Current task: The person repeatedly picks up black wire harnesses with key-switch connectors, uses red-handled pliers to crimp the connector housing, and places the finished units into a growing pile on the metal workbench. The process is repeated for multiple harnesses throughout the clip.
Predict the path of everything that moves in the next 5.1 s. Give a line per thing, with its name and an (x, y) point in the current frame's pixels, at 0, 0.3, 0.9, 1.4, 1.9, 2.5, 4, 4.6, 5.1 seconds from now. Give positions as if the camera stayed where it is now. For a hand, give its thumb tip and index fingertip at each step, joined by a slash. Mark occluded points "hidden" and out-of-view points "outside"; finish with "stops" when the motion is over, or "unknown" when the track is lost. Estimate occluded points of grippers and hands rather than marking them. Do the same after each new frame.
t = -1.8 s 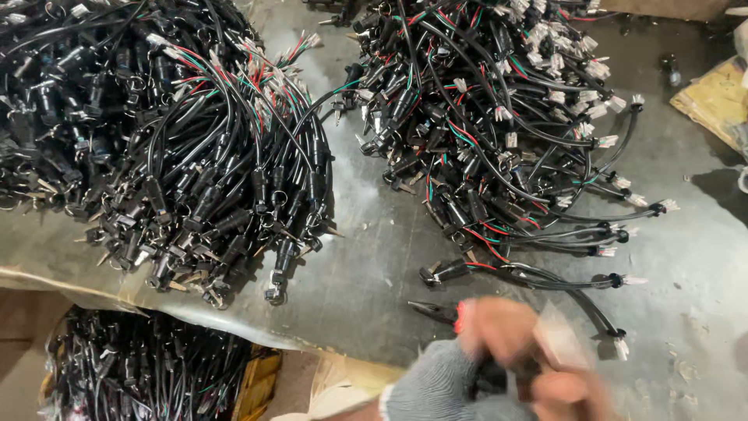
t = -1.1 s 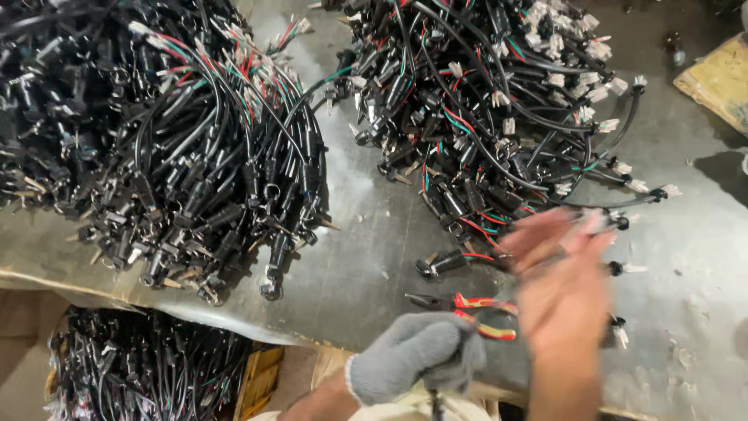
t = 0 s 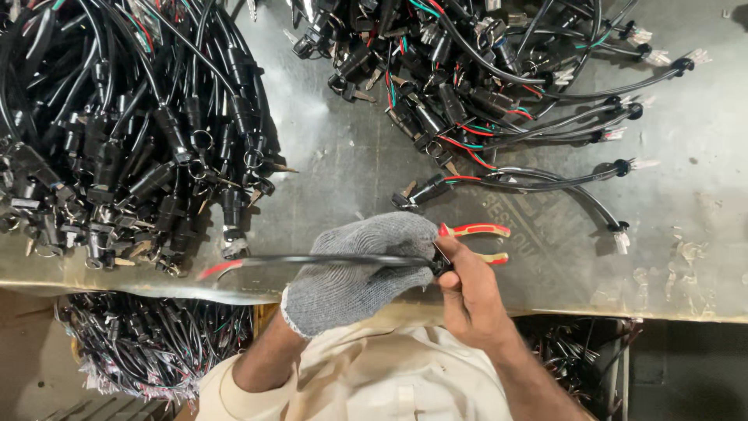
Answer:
red-handled pliers: (467, 240) (467, 240) (467, 240) (467, 240) (467, 240) (454, 254) (443, 273) (435, 242) (459, 235)
black key-switch wire harness: (368, 260) (371, 250) (351, 273) (348, 299) (353, 176) (429, 204) (460, 207) (235, 175) hidden
black key-switch wire harness: (503, 133) (503, 133) (503, 133) (503, 133) (503, 133) (503, 133) (503, 133) (503, 133) (535, 190)
left hand: (406, 274)/(412, 240) (415, 274)/(421, 247) (420, 302)/(428, 254) (409, 317)/(415, 297) (375, 243)/(385, 206) (399, 279)/(420, 245) (418, 287)/(401, 223) (277, 238)/(244, 174) (459, 270)/(447, 201)
right hand: (445, 272)/(442, 242) (431, 278)/(432, 258) (419, 287)/(406, 280) (415, 317)/(409, 295) (420, 288)/(456, 222) (453, 267)/(439, 226) (437, 280)/(450, 262) (414, 271)/(440, 216) (514, 221)/(500, 209)

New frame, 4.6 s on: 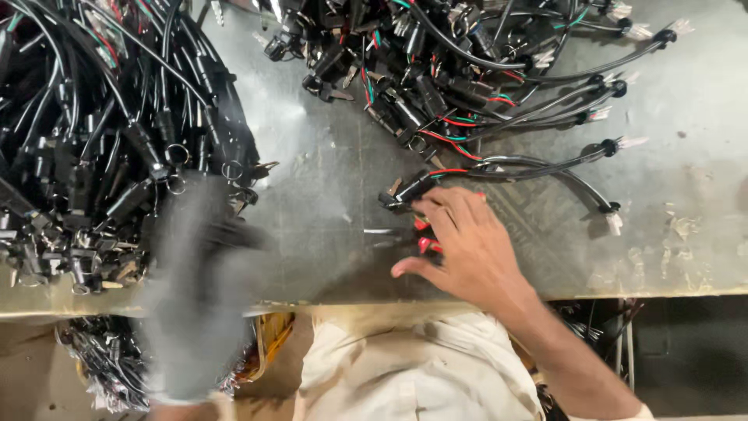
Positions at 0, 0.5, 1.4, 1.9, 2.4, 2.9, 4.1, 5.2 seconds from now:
red-handled pliers: (422, 237) (440, 231) stops
black key-switch wire harness: (491, 124) (510, 180) (401, 249) (531, 360) (454, 182) (353, 268) (405, 195) (381, 183)
left hand: (255, 248)/(214, 185) (443, 267)/(425, 197) (338, 218)/(353, 215) (523, 367)/(553, 346) (400, 262)/(415, 241) (398, 273)/(387, 247) (424, 249)/(419, 201) (381, 246)/(383, 213)
right hand: (405, 267)/(426, 210) (498, 211)/(480, 201) (398, 285)/(393, 267) (632, 363)/(579, 289) (516, 203)/(496, 199) (419, 272)/(425, 231) (436, 255)/(423, 255) (423, 260)/(445, 207)

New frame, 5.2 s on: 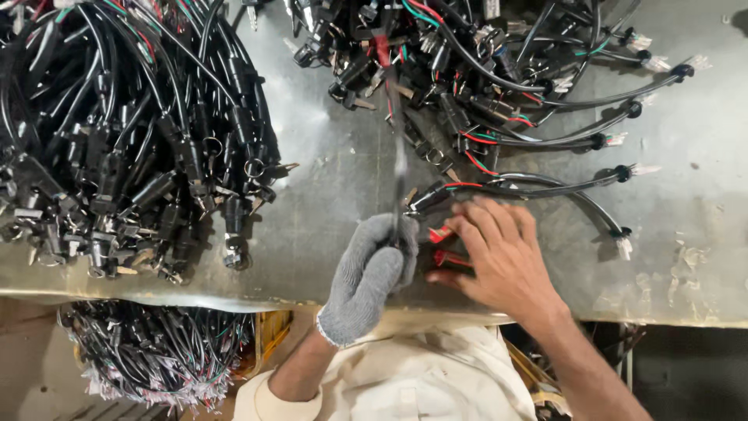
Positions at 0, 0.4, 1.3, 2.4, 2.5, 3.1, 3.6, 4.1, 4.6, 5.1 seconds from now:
red-handled pliers: (439, 247) (526, 255) (454, 268) (464, 267) (461, 270) (468, 276) (503, 237) stops
black key-switch wire harness: (399, 193) (474, 215) (470, 237) (480, 214) (478, 213) (481, 258) (166, 166) hidden hidden hidden
black key-switch wire harness: (497, 191) (497, 191) (497, 191) (497, 191) (497, 191) (497, 191) (499, 186) (507, 222) (401, 204) (458, 211)
left hand: (394, 255)/(399, 222) (422, 275)/(442, 254) (408, 273)/(415, 267) (407, 276)/(416, 232) (404, 274)/(416, 232) (417, 313)/(426, 251) (263, 176)/(190, 135) (439, 282)/(439, 248) (357, 271)/(380, 242) (470, 227)/(486, 230)
right hand: (433, 272)/(459, 221) (461, 265)/(464, 245) (436, 264)/(453, 249) (441, 277)/(454, 256) (435, 282)/(448, 258) (424, 276)/(437, 259) (480, 208)/(479, 184) (495, 269)/(518, 271) (481, 155)/(507, 130) (520, 287)/(479, 304)

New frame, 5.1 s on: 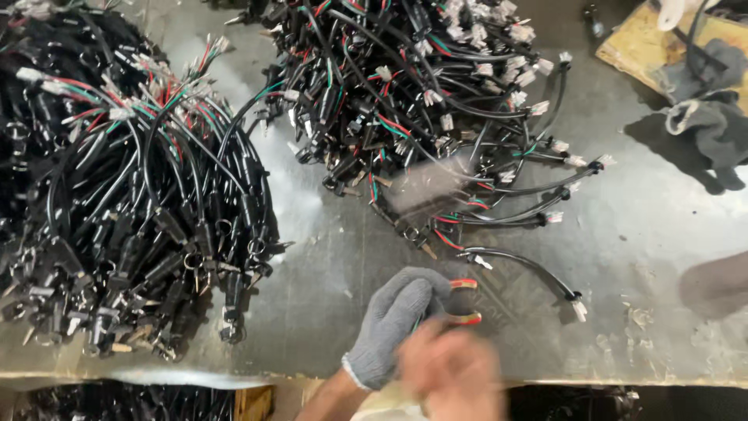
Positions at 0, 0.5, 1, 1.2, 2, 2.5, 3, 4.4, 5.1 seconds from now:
red-handled pliers: (458, 302) (458, 302) (458, 302) (458, 302) (458, 302) (458, 302) (458, 302) (458, 302) (441, 300)
black key-switch wire harness: (427, 281) (389, 303) (386, 276) (476, 398) (414, 279) (367, 313) (364, 281) (355, 240) (451, 277)
left hand: (440, 295)/(456, 298) (339, 246)/(361, 238) (399, 298)/(411, 282) (456, 385)/(460, 365) (401, 334)/(424, 313) (421, 332)/(391, 275) (416, 327)/(408, 292) (368, 293)/(372, 270) (398, 316)/(408, 287)
right hand: (485, 348)/(453, 365) (396, 333)/(403, 334) (426, 330)/(439, 299) outside (450, 307)/(427, 274) (435, 339)/(432, 298) (435, 330)/(432, 297) (404, 345)/(428, 284) (448, 325)/(431, 290)

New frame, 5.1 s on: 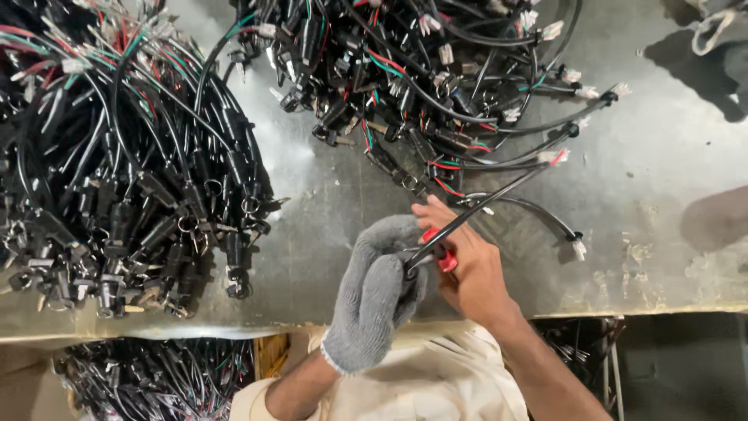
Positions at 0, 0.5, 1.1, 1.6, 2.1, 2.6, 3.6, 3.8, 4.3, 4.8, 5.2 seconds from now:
red-handled pliers: (439, 251) (434, 254) (446, 258) (447, 264) (418, 230) (459, 213) stops
black key-switch wire harness: (450, 228) (436, 236) (442, 215) (438, 261) (310, 236) hidden hidden hidden hidden hidden hidden
black key-switch wire harness: (497, 161) (497, 161) (497, 161) (497, 161) (497, 161) (494, 165) (410, 266) (402, 247) (506, 316) (404, 214) (379, 257)
left hand: (396, 266)/(406, 236) (411, 308)/(400, 231) (403, 277)/(392, 228) (411, 306)/(412, 240) (307, 252)/(309, 215) (403, 221)/(413, 170) (389, 250)/(383, 238) (342, 203)/(368, 209) (499, 347)/(479, 304) (409, 271)/(427, 271) (420, 257)/(414, 242)
right hand: (447, 268)/(430, 236) (425, 267)/(422, 246) (431, 271)/(442, 258) (410, 273)/(420, 258) (385, 267)/(411, 227) (476, 178)/(469, 160) (411, 308)/(407, 287) (398, 261)/(410, 263) (727, 283)/(625, 330) (454, 242)/(414, 230) (428, 265)/(435, 224)

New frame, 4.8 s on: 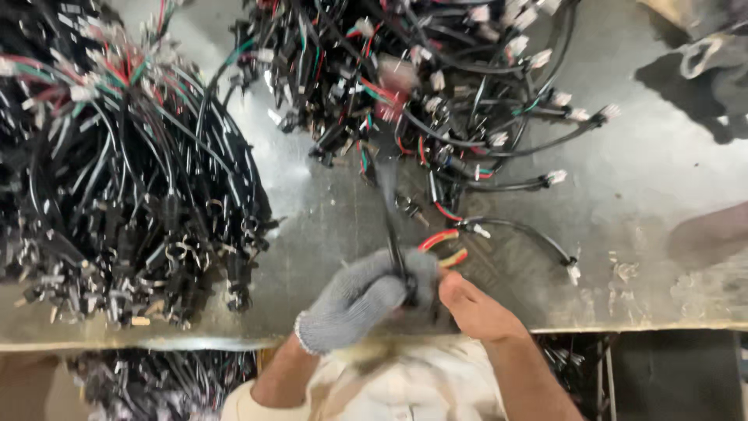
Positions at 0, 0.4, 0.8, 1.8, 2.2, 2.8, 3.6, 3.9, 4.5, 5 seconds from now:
red-handled pliers: (437, 250) (437, 250) (437, 250) (437, 250) (437, 250) (436, 254) (427, 281) (425, 287) (422, 291) (417, 282)
black key-switch wire harness: (394, 240) (371, 277) (352, 281) (380, 255) (408, 214) (434, 222) (434, 253) (429, 244) (439, 239) (430, 265)
left hand: (399, 294)/(417, 292) (411, 276)/(405, 262) (420, 285)/(407, 269) (425, 324)/(435, 299) (412, 271)/(421, 249) (384, 284)/(395, 264) (403, 326)/(394, 256) (405, 313)/(384, 255) (384, 297)/(381, 245) (392, 310)/(391, 254)
right hand: (444, 263)/(407, 247) (422, 279)/(429, 241) (444, 277)/(433, 251) (426, 309)/(416, 295) (424, 269)/(420, 252) (434, 261)/(439, 241) (423, 292)/(415, 269) (412, 295)/(415, 266) (406, 303)/(422, 280) (395, 292)/(407, 270)

